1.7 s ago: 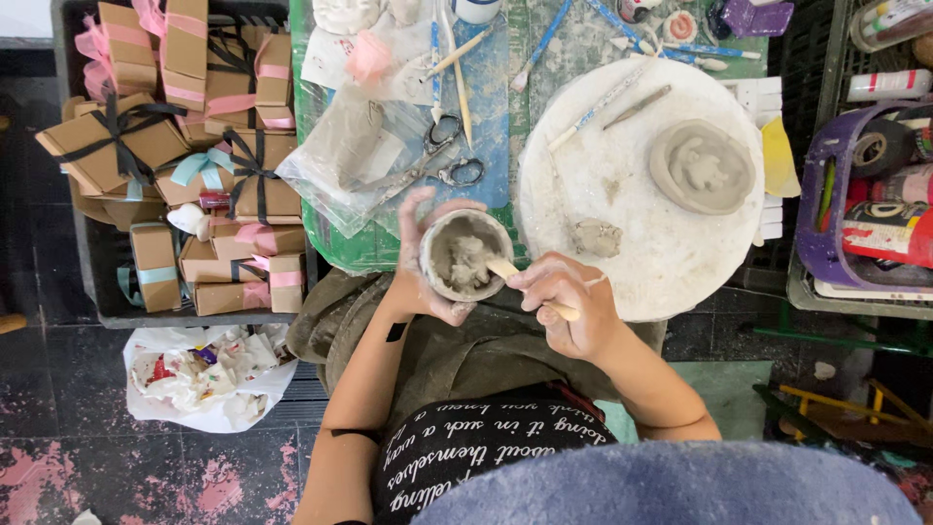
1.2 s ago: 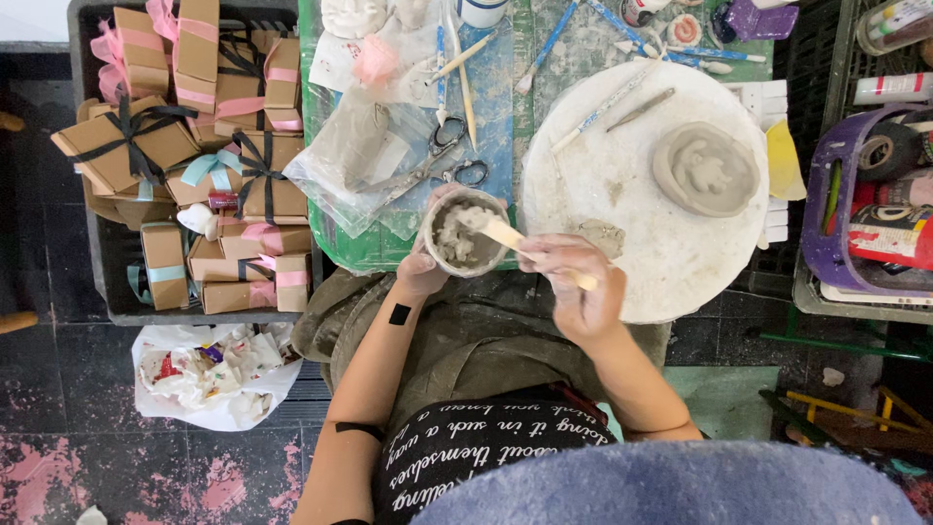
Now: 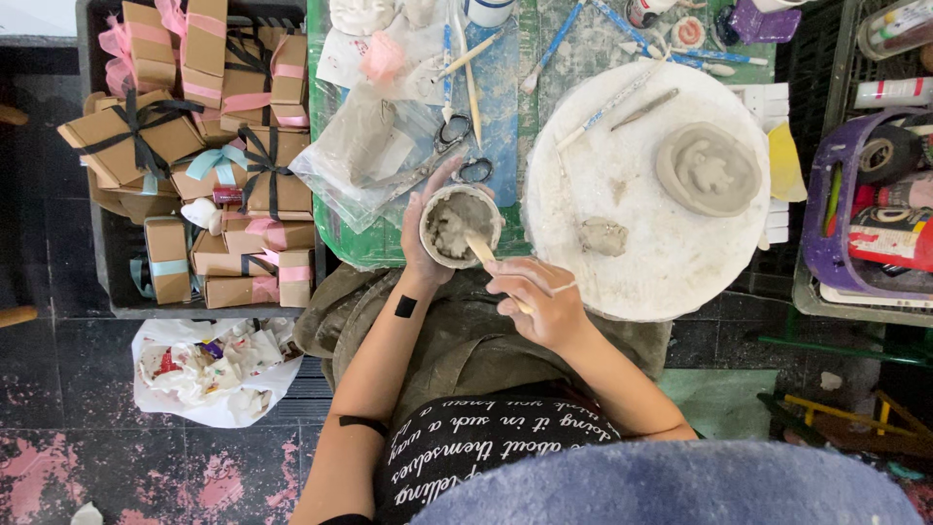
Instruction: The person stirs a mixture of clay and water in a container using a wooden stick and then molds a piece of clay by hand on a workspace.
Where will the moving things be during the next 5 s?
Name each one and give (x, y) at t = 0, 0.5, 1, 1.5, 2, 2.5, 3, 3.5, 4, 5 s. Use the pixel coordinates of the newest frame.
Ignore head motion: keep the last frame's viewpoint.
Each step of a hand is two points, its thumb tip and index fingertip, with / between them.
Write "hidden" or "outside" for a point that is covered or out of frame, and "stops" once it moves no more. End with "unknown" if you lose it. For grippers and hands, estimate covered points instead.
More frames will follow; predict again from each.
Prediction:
flat wooden stirring stick: (496, 271) (506, 244) (504, 262) (551, 240) (528, 237) (514, 257) (554, 263) (559, 244) (537, 248) (510, 241)
left hand: (410, 193)/(458, 160) (428, 222)/(459, 170) (409, 232)/(443, 171) (389, 206)/(447, 165) (378, 211)/(440, 168) (381, 188)/(455, 168) (393, 183)/(467, 170) (399, 191)/(471, 174) (403, 185)/(479, 176) (427, 189)/(483, 185)
right hand: (500, 295)/(498, 286) (516, 280)/(522, 273) (552, 244)/(530, 285) (590, 236)/(568, 238) (543, 232)/(525, 234) (526, 278)/(524, 281) (591, 276)/(567, 274) (586, 238)/(563, 238) (561, 253)/(549, 246) (515, 250)/(508, 248)

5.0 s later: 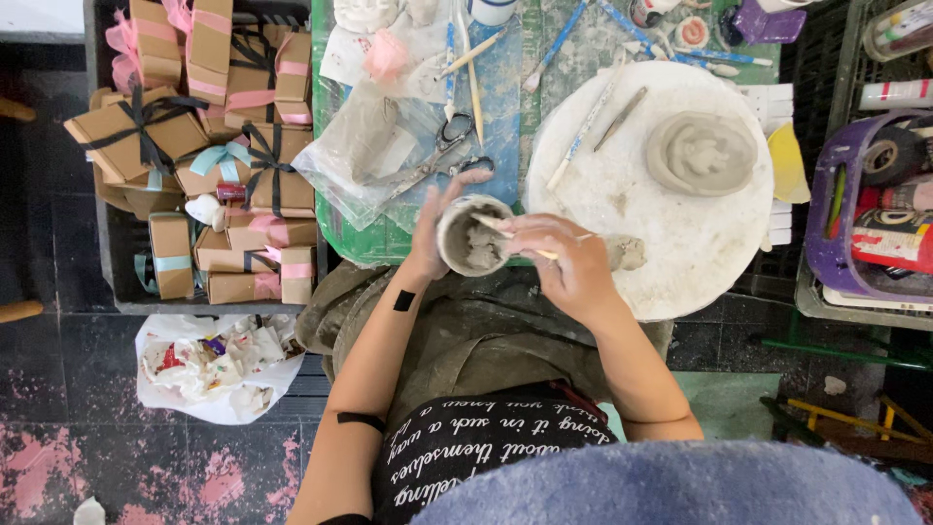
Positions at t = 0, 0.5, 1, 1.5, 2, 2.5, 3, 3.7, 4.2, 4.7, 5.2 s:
small cup of clay slip: (475, 235) (478, 238) (477, 240) (478, 235) (474, 228) (470, 226) (471, 230) (471, 231) (463, 228) (477, 230) (470, 216)
flat wooden stirring stick: (515, 236) (515, 257) (517, 256) (519, 247) (530, 246) (524, 240) (531, 217) (560, 223) (551, 233) (547, 226) outside
left hand: (432, 183)/(489, 181) (432, 182)/(490, 179) (431, 185)/(488, 180) (433, 177)/(499, 179) (423, 175)/(490, 173) (409, 190)/(463, 170) (408, 192)/(471, 168) (408, 192)/(469, 172) (398, 187)/(466, 171) (414, 187)/(482, 173) (411, 174)/(476, 171)
right hand: (520, 245)/(513, 243) (529, 258)/(518, 260) (533, 257)/(522, 261) (535, 241)/(517, 240) (538, 267)/(538, 259) (536, 223)/(529, 230) (550, 203)/(551, 207) (586, 206)/(588, 196) (566, 217)/(554, 222) (551, 225)/(554, 217) (637, 192)/(699, 122)

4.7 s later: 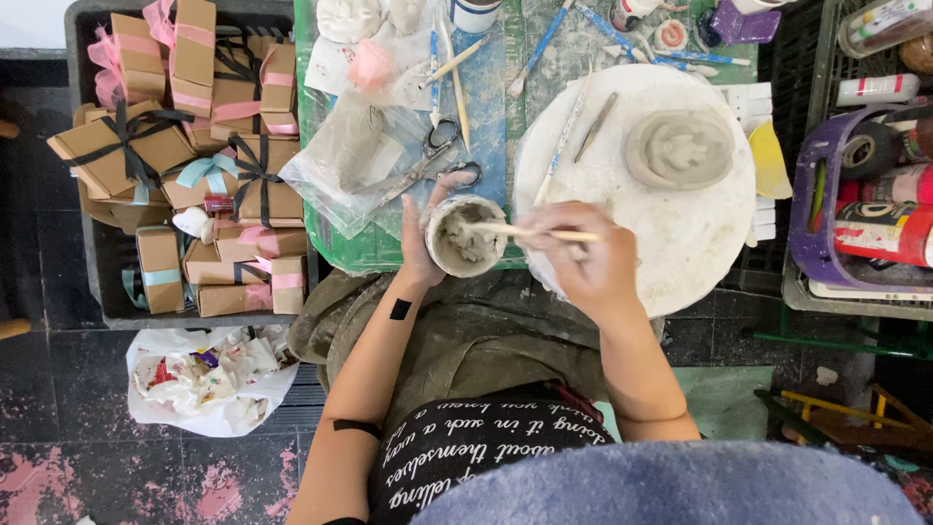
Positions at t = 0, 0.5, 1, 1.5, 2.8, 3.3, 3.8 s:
small cup of clay slip: (466, 235) (459, 221) (537, 111) (560, 53) (552, 56) (561, 43) (560, 43)
flat wooden stirring stick: (532, 232) outside stops
yellow sponge: (768, 160) (768, 160) (797, 124) outside outside outside outside
left hand: (402, 195)/(469, 178) (398, 182)/(463, 176) (463, 70)/(543, 53) (492, 5)/outside (488, 16)/(570, 9) (495, 21)/(557, 10) (500, 19)/(559, 7)
right hand: (538, 229)/(541, 221) (622, 194)/(679, 124) (788, 148)/(839, 107) outside outside outside outside

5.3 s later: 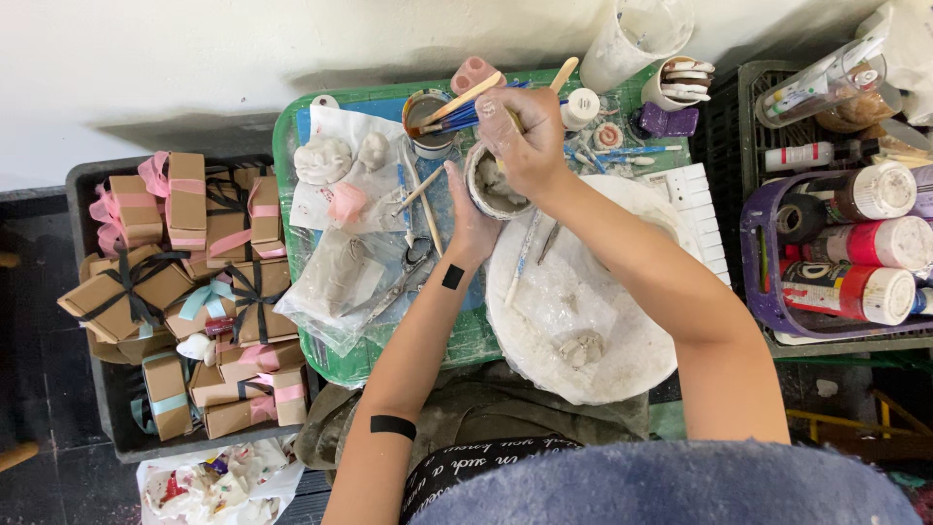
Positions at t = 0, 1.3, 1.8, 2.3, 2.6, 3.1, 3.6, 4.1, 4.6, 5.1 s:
small cup of clay slip: (500, 181) (496, 189) (497, 187) (497, 183) (482, 182) (468, 303) (451, 342) (448, 327) (446, 331) (452, 338)
flat wooden stirring stick: (555, 85) (555, 85) (555, 85) (555, 85) (555, 85) (542, 318) (497, 423) (486, 414) (484, 414) (468, 412)
yellow sponge: (510, 134) (508, 159) (498, 151) (737, 147) (690, 204) stops
left hand: (445, 164)/(495, 145) (440, 168)/(490, 148) (442, 167)/(488, 141) (437, 171)/(493, 152) (418, 169)/(474, 147) (408, 274)/(463, 258) (452, 403)/(453, 293) (471, 380)/(424, 282) (474, 364)/(391, 292) (479, 373)/(409, 294)
right hand: (485, 104)/(477, 124) (480, 144)/(483, 171) (496, 162)/(486, 146) (753, 156)/(771, 146) (697, 213)/(713, 206) (551, 290)/(539, 249) (501, 334)/(489, 325) (506, 318)/(500, 328) (511, 334)/(512, 328) (502, 332)/(502, 326)

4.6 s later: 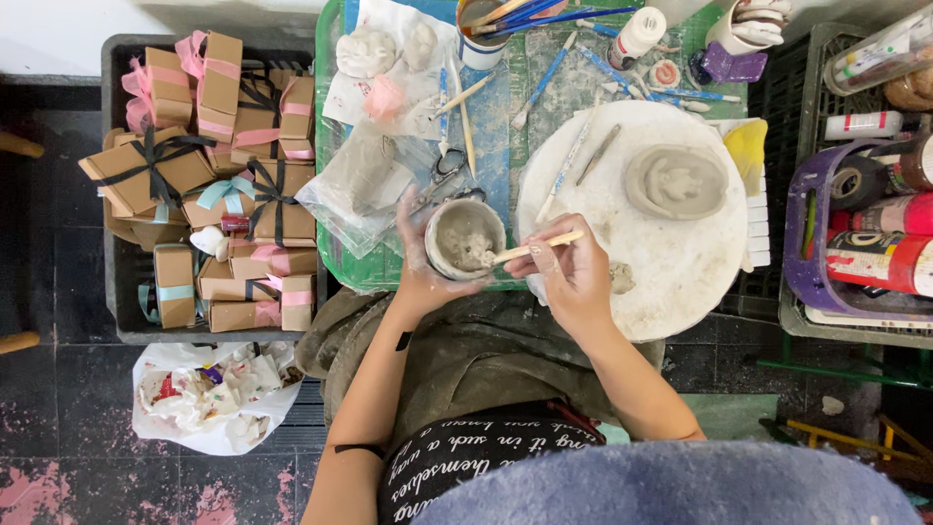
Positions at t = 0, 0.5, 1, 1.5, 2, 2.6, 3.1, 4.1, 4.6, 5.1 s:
flat wooden stirring stick: (532, 248) (520, 239) (504, 260) (491, 255) (495, 249) (504, 221) (533, 246) (512, 246) (509, 254) (539, 238)
left hand: (489, 279)/(412, 189) (493, 289)/(431, 191) (469, 287)/(408, 198) (472, 287)/(414, 197) (487, 278)/(418, 188) (483, 282)/(438, 193) (484, 282)/(434, 193) (490, 280)/(433, 191) (490, 280)/(443, 199) (494, 283)/(431, 195)
right hand: (537, 245)/(538, 240) (529, 240)/(529, 234) (509, 260)/(509, 252) (498, 251)/(492, 246) (508, 243)/(504, 239) (518, 216)/(514, 212) (540, 242)/(551, 238) (512, 252)/(520, 245) (519, 231)/(516, 243) (550, 228)/(558, 236)

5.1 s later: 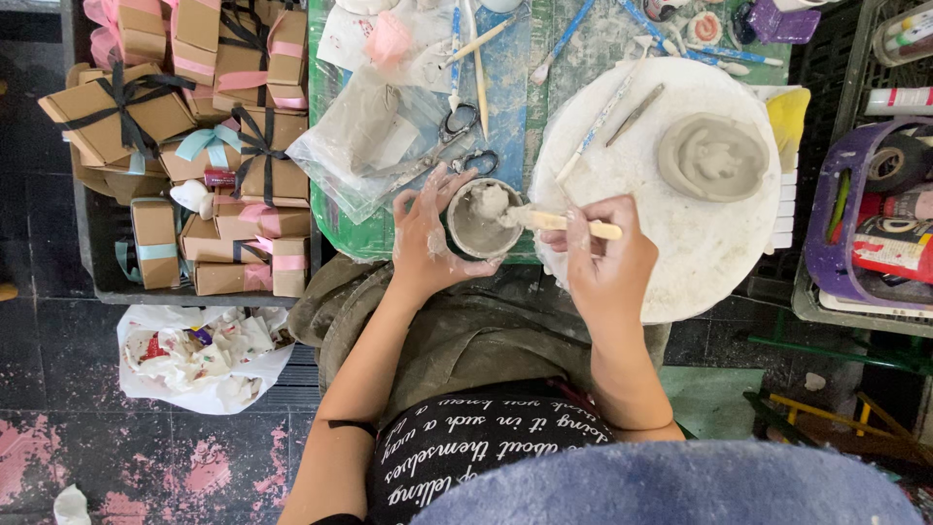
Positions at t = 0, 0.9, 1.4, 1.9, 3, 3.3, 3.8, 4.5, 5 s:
flat wooden stirring stick: (561, 223) (552, 245) (541, 202) stops
small lump of grey clay: (631, 258) (631, 258) (631, 258) (644, 256) (635, 247) (674, 252) (677, 260) (693, 279) (668, 243)
left hand: (504, 268)/(441, 170) (502, 267)/(438, 167) (501, 268)/(448, 166) (634, 288)/(646, 226) (642, 240)/(633, 235) (658, 305)/(652, 219) (654, 301)/(665, 243) (634, 298)/(653, 254) (643, 267)/(654, 215)
right hand: (572, 213)/(579, 221) (552, 244)/(557, 243) (545, 222)/(591, 184) (633, 274)/(655, 234) (724, 269)/(712, 244) (737, 241)/(736, 218) (725, 235)/(694, 223) (763, 245)/(712, 276) (656, 269)/(687, 221)

